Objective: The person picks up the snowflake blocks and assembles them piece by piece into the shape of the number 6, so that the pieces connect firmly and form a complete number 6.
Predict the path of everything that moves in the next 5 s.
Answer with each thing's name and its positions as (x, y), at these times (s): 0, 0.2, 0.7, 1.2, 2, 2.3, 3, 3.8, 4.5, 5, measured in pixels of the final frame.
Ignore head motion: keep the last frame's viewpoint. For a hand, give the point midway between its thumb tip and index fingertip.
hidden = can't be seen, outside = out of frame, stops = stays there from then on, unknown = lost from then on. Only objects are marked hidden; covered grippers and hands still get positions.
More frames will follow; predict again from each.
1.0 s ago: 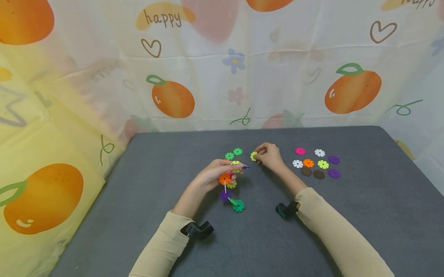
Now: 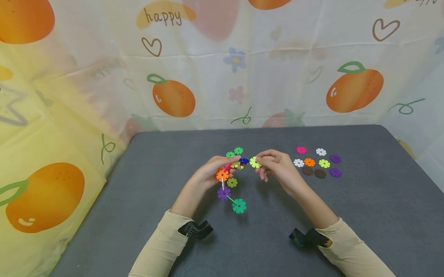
yellow snowflake block: (255, 162) (255, 163) (255, 163) (257, 160) (255, 162) (254, 162) (247, 164) (239, 162) stops
yellow snowflake block: hidden hidden hidden hidden hidden hidden hidden (241, 167) (247, 167) (253, 166)
right hand: (252, 158) (251, 158) (251, 158) (253, 155) (251, 157) (250, 157) (245, 163) (238, 164) (242, 165) (250, 167)

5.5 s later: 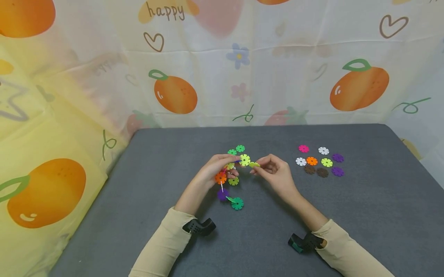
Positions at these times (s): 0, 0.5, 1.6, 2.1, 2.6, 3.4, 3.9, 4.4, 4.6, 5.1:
multicolored snowflake block chain: (221, 180) (227, 187) (225, 187) (222, 187) (222, 187) (222, 187) (225, 189) (225, 191) stops
yellow snowflake block: (245, 160) (245, 162) (241, 163) (237, 164) (235, 163) (235, 162) (235, 163) (237, 163) stops
yellow snowflake block: (254, 165) (254, 163) (248, 164) (244, 165) (243, 164) (242, 163) (242, 162) (246, 163) stops
yellow snowflake block: (234, 181) (234, 181) (234, 181) (234, 181) (234, 181) (243, 180) (256, 164) stops
right hand: (251, 166) (251, 166) (245, 176) (240, 182) (230, 182) (240, 178) (253, 162) stops

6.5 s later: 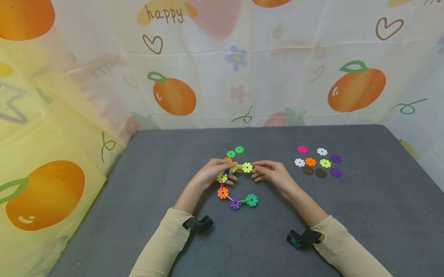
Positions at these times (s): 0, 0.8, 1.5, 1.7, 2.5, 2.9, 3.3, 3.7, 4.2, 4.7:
green snowflake block: (239, 150) (239, 150) (239, 150) (239, 150) (246, 154) (251, 158) (258, 161) (256, 165) (254, 167) (253, 168)
right hand: (249, 165) (245, 152) (238, 148) (236, 148) (240, 153) (245, 156) (253, 160) (254, 164) (252, 169) (252, 171)

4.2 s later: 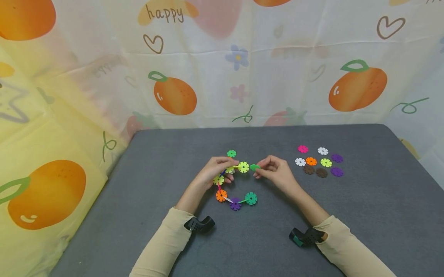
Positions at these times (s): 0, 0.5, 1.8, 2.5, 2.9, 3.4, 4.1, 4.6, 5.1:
multicolored snowflake block chain: (221, 195) (223, 196) (229, 198) (233, 201) (229, 200) (227, 197) stops
right hand: (252, 168) (252, 170) (251, 170) (250, 169) (249, 171) (249, 166) (247, 170) (246, 170) (245, 178)

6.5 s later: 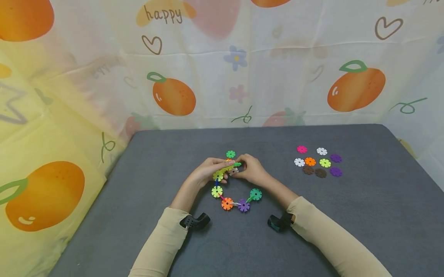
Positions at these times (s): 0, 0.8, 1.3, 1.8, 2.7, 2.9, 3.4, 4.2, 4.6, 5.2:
multicolored snowflake block chain: (222, 198) (222, 199) (222, 199) (222, 200) (223, 199) (220, 198) (220, 198) (224, 200) (229, 201) (231, 200)
white snowflake block: (234, 170) (250, 169) (249, 168) (251, 169) (251, 164) stops
left hand: (230, 164) (233, 167) (233, 168) (237, 170) (235, 165) (235, 163) (237, 163) stops
right hand: (229, 170) (246, 166) (246, 165) (246, 165) (247, 161) stops

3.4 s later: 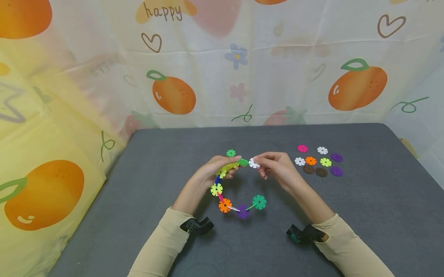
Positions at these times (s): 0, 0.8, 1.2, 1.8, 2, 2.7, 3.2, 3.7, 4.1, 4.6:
multicolored snowflake block chain: (221, 198) (224, 199) (229, 200) (231, 199) stops
yellow snowflake block: (223, 173) (224, 175) (226, 176) (225, 177) (225, 177) (226, 179) (226, 176) (222, 177) (220, 181) (220, 182)
green snowflake block: (243, 162) (245, 165) (246, 164) (245, 163) (245, 163) (247, 165) (246, 162) (236, 163) (235, 165) (235, 167)
white snowflake block: (254, 162) (252, 163) (253, 162) (253, 161) (253, 161) (252, 164) (251, 162) (242, 160) (241, 164) (241, 166)
right hand: (250, 160) (248, 160) (249, 160) (248, 158) (248, 158) (248, 163) (247, 160) (248, 172) (245, 163) (233, 154)

